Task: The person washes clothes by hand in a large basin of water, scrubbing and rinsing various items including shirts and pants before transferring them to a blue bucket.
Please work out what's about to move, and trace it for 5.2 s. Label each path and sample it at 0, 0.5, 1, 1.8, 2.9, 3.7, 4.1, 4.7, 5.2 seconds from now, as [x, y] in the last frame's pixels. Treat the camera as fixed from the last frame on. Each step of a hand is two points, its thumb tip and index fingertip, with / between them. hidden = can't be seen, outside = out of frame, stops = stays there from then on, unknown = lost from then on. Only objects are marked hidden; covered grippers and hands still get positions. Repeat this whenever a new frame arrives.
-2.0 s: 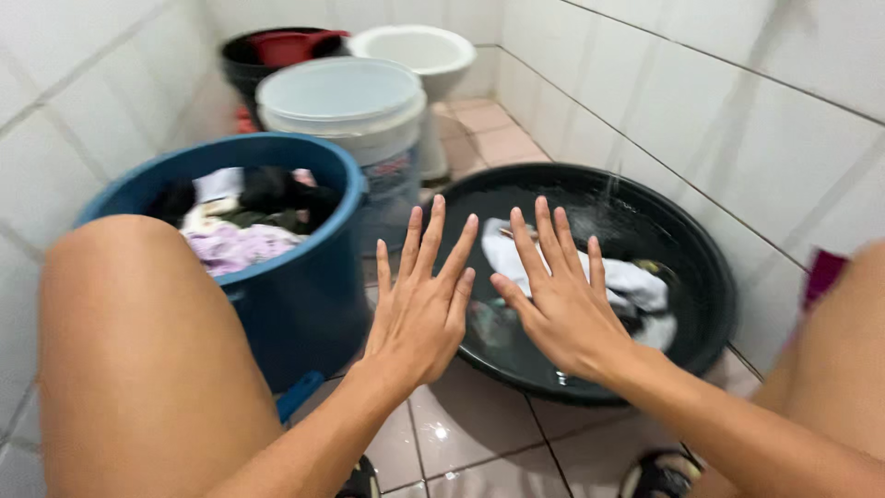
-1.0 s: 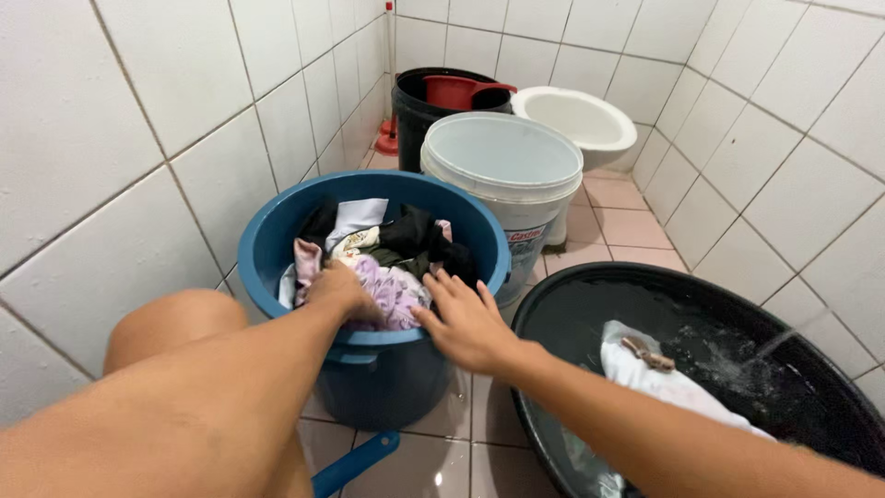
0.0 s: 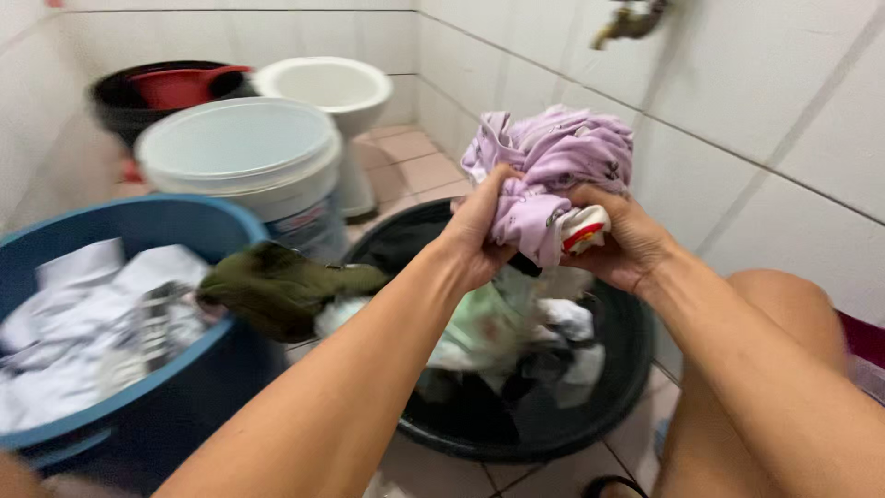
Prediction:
bundle of lilac and patterned clothes: [550, 180] [532, 280] stops
olive green garment: [277, 290] [411, 353] stops
grey garment with lettered waistband: [159, 318] [159, 318] [154, 313] [170, 316] [529, 204] [483, 282] [483, 282] [483, 282] hidden
long white garment: [83, 325] [83, 325] [83, 325] [78, 323] [322, 267] [290, 252] [512, 237] [522, 265] [495, 261]
bundle of white shirts: hidden hidden hidden hidden [155, 307] [155, 307] [155, 307] [155, 307] [178, 309]
left hand: [518, 169]/[529, 187] [399, 295]/[372, 282] [215, 332]/[156, 319] [173, 353]/[142, 336] [503, 167]/[505, 198] [293, 234]/[265, 239] [473, 253]/[445, 207] [452, 291]/[446, 245] [275, 319]/[215, 299]
right hand: [572, 193]/[552, 195] [428, 293]/[469, 238] [191, 329]/[190, 291] [196, 353]/[201, 302] [558, 195]/[566, 174] [304, 233]/[309, 211] [547, 217]/[609, 189] [489, 304]/[493, 276] [218, 277]/[217, 266]

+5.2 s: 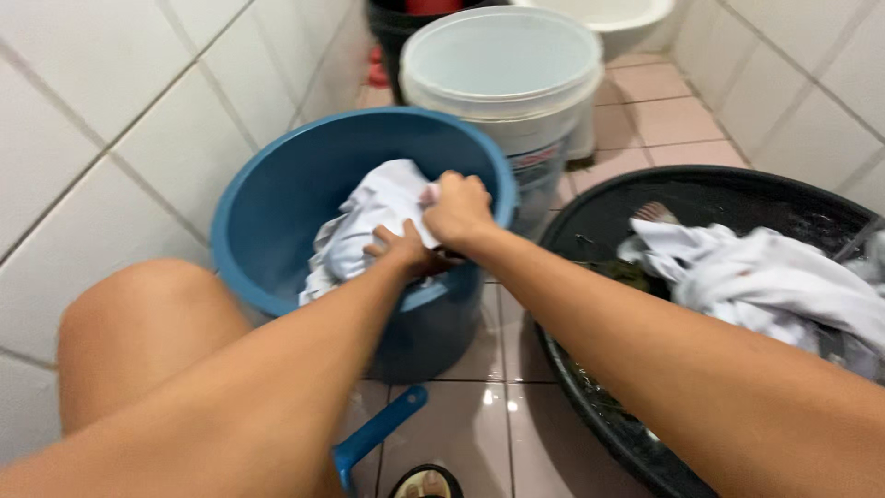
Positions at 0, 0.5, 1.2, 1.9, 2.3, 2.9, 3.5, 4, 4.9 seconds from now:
bundle of white shirts: [373, 221] [349, 220] [572, 97] [813, 302] [698, 320] [740, 317] [615, 267] stops
bundle of black clothes with pink and white socks: hidden hidden hidden [403, 273] [403, 273] [403, 273] [403, 273] [382, 248] [367, 231]
left hand: [456, 261]/[406, 222] [381, 279]/[363, 226] [590, 119]/[559, 25] outside/[882, 216] [519, 366]/[503, 288] [774, 140]/[778, 150] [395, 180]/[370, 172] [365, 273]/[363, 218] [396, 198]/[353, 187]
right hand: [424, 207]/[424, 195] [417, 228]/[416, 227] [653, 44]/[579, 65] outside [808, 305]/[872, 270] [809, 328]/[841, 290] [465, 175]/[455, 154] [410, 275]/[405, 266] [410, 198]/[418, 187]

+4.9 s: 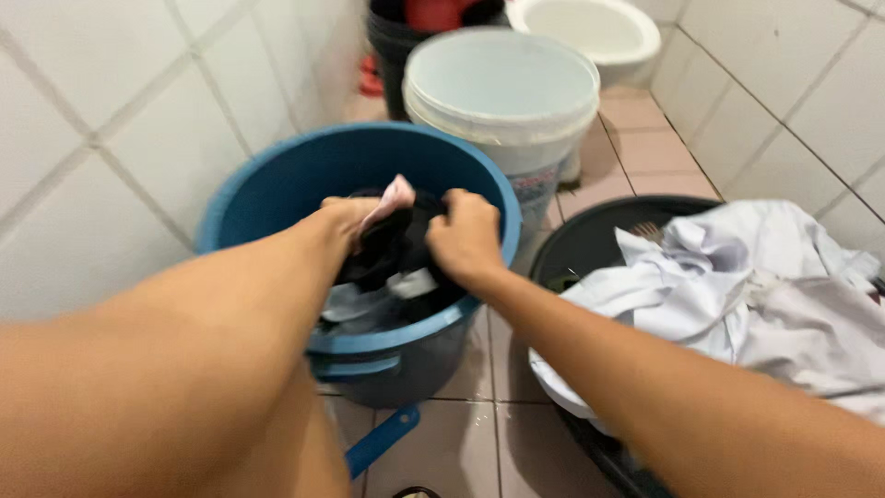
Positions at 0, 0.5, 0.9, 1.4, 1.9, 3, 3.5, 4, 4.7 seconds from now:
blue plastic bucket: [366, 256] [366, 256] [366, 256] [366, 256] [366, 256] [425, 274] [429, 267] stops
bundle of black clothes with pink and white socks: [394, 249] [695, 97] outside [776, 339] [793, 345] stops
white shirt with black print: hidden hidden hidden hidden [446, 293] [427, 325] [440, 280] [627, 174] [879, 315]
left hand: [416, 215]/[369, 201] outside/[610, 29] outside [778, 294]/[734, 266] [610, 189]/[605, 172] [401, 289]/[400, 253] [423, 311]/[408, 302] [616, 88]/[599, 119] [791, 257]/[753, 275]
right hand: [438, 217]/[445, 206] outside/[693, 21] outside [805, 331]/[845, 291] [698, 264]/[762, 228] [538, 333]/[512, 300] [519, 246]/[508, 218] [684, 128]/[593, 134] [815, 276]/[836, 246]

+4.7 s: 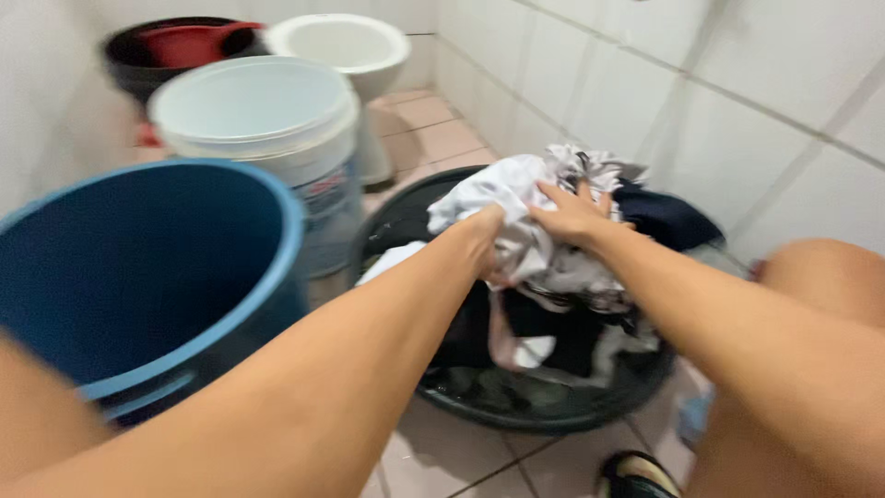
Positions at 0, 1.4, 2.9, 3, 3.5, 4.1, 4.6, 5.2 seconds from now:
blue plastic bucket: [145, 290] [174, 245] [156, 299] [267, 264] stops
white shirt with black print: [539, 221] [507, 229] [507, 229] [507, 229] [564, 247] [543, 271] [526, 288] [493, 322]
small black cloth bundle: hidden [236, 255] [229, 207] [269, 175] [489, 222] [462, 255] [449, 264] hidden
left hand: [500, 198]/[493, 219] [285, 286]/[262, 267] [228, 177]/[225, 180] [271, 149]/[267, 142] [536, 258]/[513, 209] [499, 323]/[463, 260] [482, 329]/[470, 283] [455, 342]/[448, 316]
right hand: [524, 207]/[538, 182] [343, 285]/[345, 268] [237, 266]/[251, 281] [281, 259]/[311, 278] [561, 233]/[595, 193] [537, 309]/[583, 241] [533, 327]/[563, 275] [524, 375]/[529, 344]

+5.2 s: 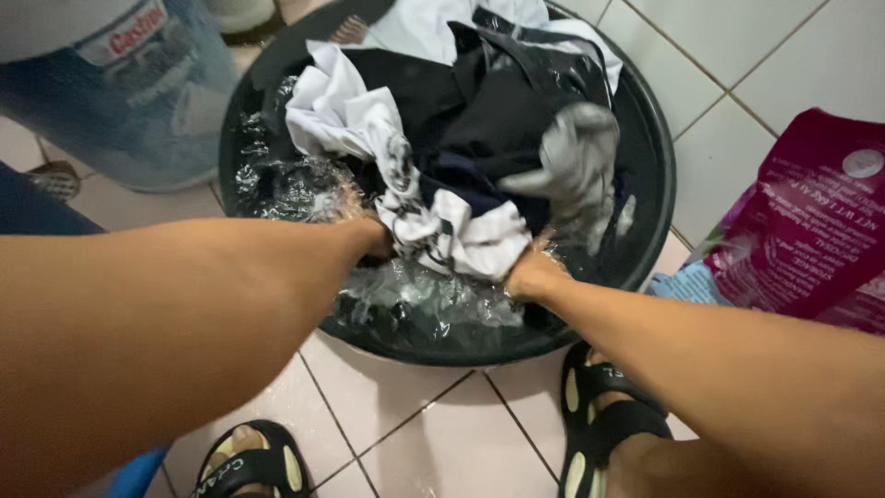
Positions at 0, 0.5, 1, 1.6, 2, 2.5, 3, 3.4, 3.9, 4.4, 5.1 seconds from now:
bundle of white shirts: [339, 108] [339, 108] [339, 108] [339, 108] [339, 108] [339, 108] [339, 108] [339, 108] [339, 108] [351, 131] [333, 135]
bundle of black clothes with pink and white socks: [449, 104] [449, 104] [449, 104] [449, 104] [449, 104] [449, 104] [477, 115] [501, 131] [502, 103] [490, 175] [465, 120]
white shirt with black print: [449, 228] [458, 261] [455, 251] stops
left hand: [407, 258]/[396, 226] [418, 154]/[393, 130] [461, 300]/[429, 180] [414, 259]/[422, 175] [396, 226]/[417, 172] [422, 223]/[426, 176] [533, 246]/[537, 154] [519, 251]/[539, 169] [506, 240]/[538, 159] [467, 207]/[423, 113] [418, 187]/[376, 116]
right hand: [493, 280]/[496, 243] [564, 240]/[559, 243] [517, 251]/[529, 126] [503, 244]/[529, 149] [510, 235]/[522, 152] [521, 228]/[551, 141] [524, 136]/[535, 58] [539, 156]/[549, 158] [472, 18]/[510, 2] [437, 135]/[453, 135] [433, 204]/[478, 114]

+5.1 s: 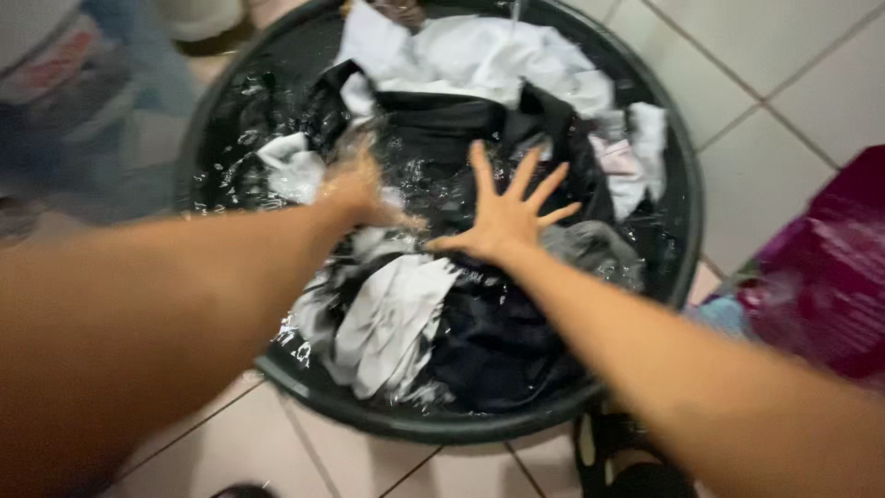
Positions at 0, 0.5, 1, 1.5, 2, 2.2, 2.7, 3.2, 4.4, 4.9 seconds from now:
bundle of white shirts: [304, 166] [315, 187] [315, 187] [315, 187] [315, 187] [315, 187] [315, 187] [315, 187] [315, 187] hidden
bundle of black clothes with pink and white socks: [463, 145] [477, 126] [526, 171] [526, 171] [526, 171] [526, 171] [526, 171] [526, 171] hidden hidden
white shirt with black print: [387, 318] [408, 301] [414, 290] [417, 275] [470, 332] [516, 300] [475, 307] [479, 327] [461, 296] [415, 258]
left hand: [410, 221]/[357, 137] [509, 359]/[467, 232] [462, 331]/[451, 240] [435, 328]/[404, 282] [496, 186]/[460, 175] [469, 265]/[442, 190] [255, 241]/[235, 233] [420, 382]/[415, 351] [400, 232]/[448, 340] [306, 214]/[274, 209]
right hand: [428, 248]/[479, 136] [480, 234]/[522, 144] [503, 292]/[570, 206] [539, 280]/[577, 227] [499, 300]/[486, 273] [596, 178]/[557, 183] [650, 233]/[693, 203] [518, 389]/[494, 329] [439, 126]/[372, 210] [558, 159]/[516, 212]

